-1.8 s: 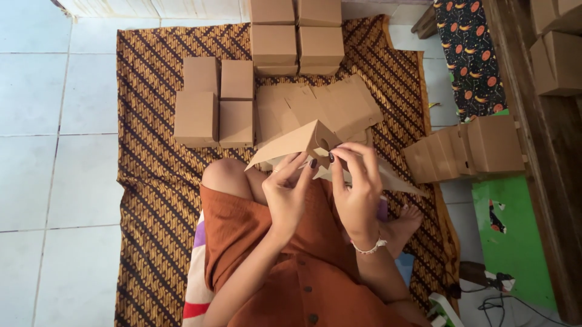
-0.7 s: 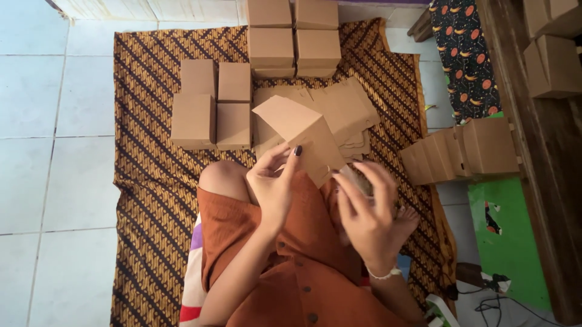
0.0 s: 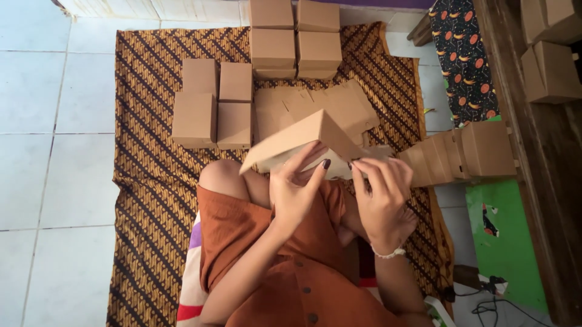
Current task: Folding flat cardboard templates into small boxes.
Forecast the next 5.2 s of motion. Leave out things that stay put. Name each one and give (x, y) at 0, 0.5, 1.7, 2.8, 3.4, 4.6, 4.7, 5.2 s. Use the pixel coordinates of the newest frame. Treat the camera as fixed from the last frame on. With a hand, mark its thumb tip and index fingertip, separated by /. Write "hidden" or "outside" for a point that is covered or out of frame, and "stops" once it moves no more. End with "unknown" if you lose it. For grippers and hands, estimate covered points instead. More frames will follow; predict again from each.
brown cardboard box template: (318, 150) (316, 152) (337, 111) (329, 135) (329, 132) (334, 124) (335, 123) (343, 132)
left hand: (328, 164)/(314, 140) (322, 162)/(296, 148) (391, 146)/(344, 129) (333, 121)/(341, 129) (338, 116)/(342, 125) (336, 118)/(343, 117) (337, 121)/(342, 116) (343, 123)/(347, 118)
right hand: (351, 161)/(354, 162) (326, 175)/(335, 168) (362, 83)/(377, 89) (364, 116)/(363, 115) (363, 116)/(363, 116) (360, 119)/(361, 119) (360, 117)/(357, 115) (359, 118)/(363, 120)

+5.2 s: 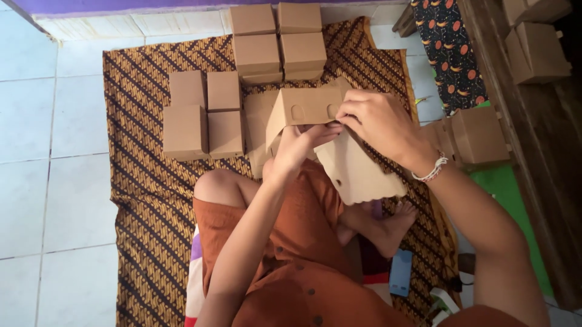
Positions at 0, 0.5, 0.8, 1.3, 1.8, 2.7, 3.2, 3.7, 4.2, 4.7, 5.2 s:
brown cardboard box template: (327, 134) (317, 126) (302, 111) (309, 96) (330, 95) (306, 130) (311, 133) (311, 136) (308, 135) stops
left hand: (326, 125)/(330, 120) (341, 119)/(329, 120) (339, 129)/(330, 113) (341, 148)/(342, 142) (333, 130)/(335, 104) (350, 142)/(349, 157) (347, 133)/(347, 142) (337, 123)/(354, 129) (338, 119)/(354, 124) (336, 118)/(352, 122) (337, 122)/(348, 122)
right hand: (342, 119)/(346, 120) (368, 120)/(347, 126) (381, 94)/(362, 84) (332, 132)/(363, 52) (351, 128)/(415, 92) (358, 105)/(351, 98) (362, 110)/(361, 113) (361, 123)/(363, 123) (357, 123)/(359, 124) (354, 122)/(358, 126) (357, 113)/(360, 121)

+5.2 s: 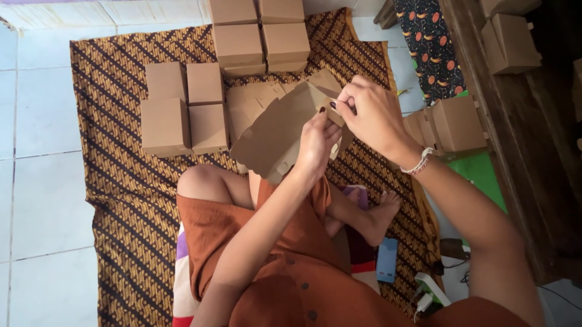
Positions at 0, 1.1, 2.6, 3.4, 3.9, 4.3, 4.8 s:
brown cardboard box template: (291, 127) (289, 127) (288, 127) (286, 117) (285, 109) (294, 134) (294, 128)
left hand: (322, 113)/(332, 112) (321, 111)/(332, 110) (318, 114)/(325, 109) (317, 116)/(319, 115) (336, 135)/(332, 135) (309, 114)/(315, 103) (294, 101)/(300, 106)
right hand: (342, 103)/(345, 111) (338, 102)/(343, 105) (341, 110)/(347, 121) (332, 141)/(330, 136) (313, 112)/(325, 106) (339, 100)/(343, 105) (336, 114)/(337, 120)

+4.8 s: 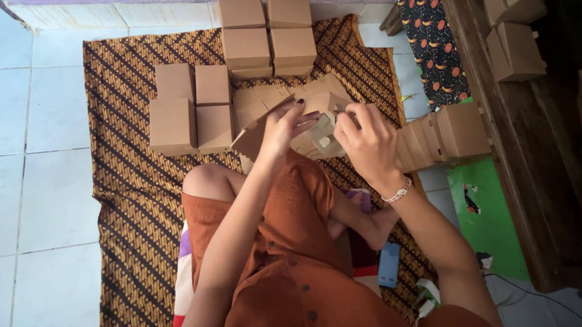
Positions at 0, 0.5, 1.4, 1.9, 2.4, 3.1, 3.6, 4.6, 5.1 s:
brown cardboard box template: (300, 129) (301, 127) (298, 127) (297, 128) (293, 129) (292, 127) (290, 124) (282, 107) (292, 139)
left hand: (301, 103)/(307, 108) (311, 109)/(306, 104) (317, 122)/(326, 122) (325, 126)/(325, 121) (313, 128)/(314, 120) (314, 123)/(315, 129) (313, 125)/(314, 118) (310, 136)/(308, 124) (305, 120)/(312, 120)
right hand: (342, 116)/(343, 122) (340, 111)/(343, 112) (338, 114)/(342, 112) (336, 115)/(339, 114) (329, 116)/(332, 115) (327, 114)/(330, 115) (323, 126)/(320, 120) (295, 140)/(292, 134) (328, 104)/(328, 105)

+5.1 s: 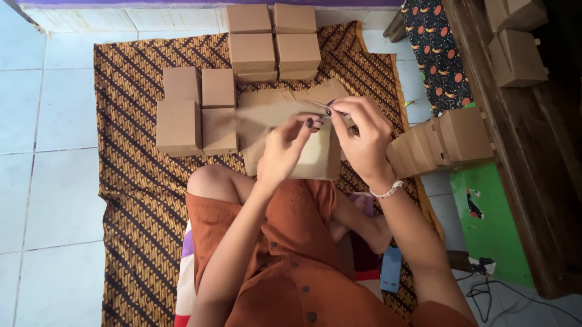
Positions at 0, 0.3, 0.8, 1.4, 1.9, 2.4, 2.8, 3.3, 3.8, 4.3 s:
brown cardboard box template: (296, 141) (296, 135) (295, 123) (293, 137) (293, 142) (294, 142) (295, 143) (293, 137) (292, 136) (285, 120)
left hand: (309, 123)/(316, 123) (273, 104)/(300, 124) (300, 111)/(300, 119) (304, 122)/(311, 121) (305, 138)/(305, 123) (308, 136)/(306, 122) (309, 136)/(307, 122) (306, 134)/(304, 119) (307, 133)/(306, 118) (301, 131)/(295, 111)
right hand: (332, 107)/(332, 108) (329, 111)/(326, 115) (330, 115)/(328, 115) (326, 120)/(326, 119) (327, 121)/(327, 120) (327, 121)/(327, 120) (328, 122)/(329, 120) (322, 121)/(324, 121) (318, 120)/(321, 122) (318, 149)/(305, 131)

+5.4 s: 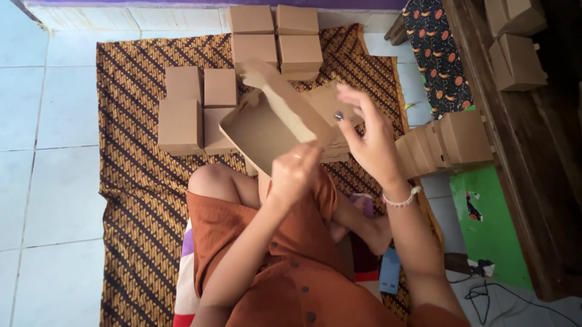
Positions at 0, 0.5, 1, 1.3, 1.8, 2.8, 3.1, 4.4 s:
brown cardboard box template: (275, 123) (308, 128) (302, 143) (299, 144) (294, 120) (293, 137) (293, 137) (287, 131)
left hand: (316, 151)/(320, 147) (338, 155)/(334, 150) (307, 101)/(311, 112) (294, 100)/(293, 112) (318, 113)/(317, 133) (319, 123)/(323, 126) (318, 121)/(321, 121) (313, 125)/(311, 120)
right hand: (335, 115)/(335, 95) (348, 101)/(338, 78) (341, 117)/(322, 115) (349, 119)/(337, 134) (325, 117)/(325, 111) (329, 114)/(329, 114) (328, 113)/(329, 116) (327, 110)/(328, 110)

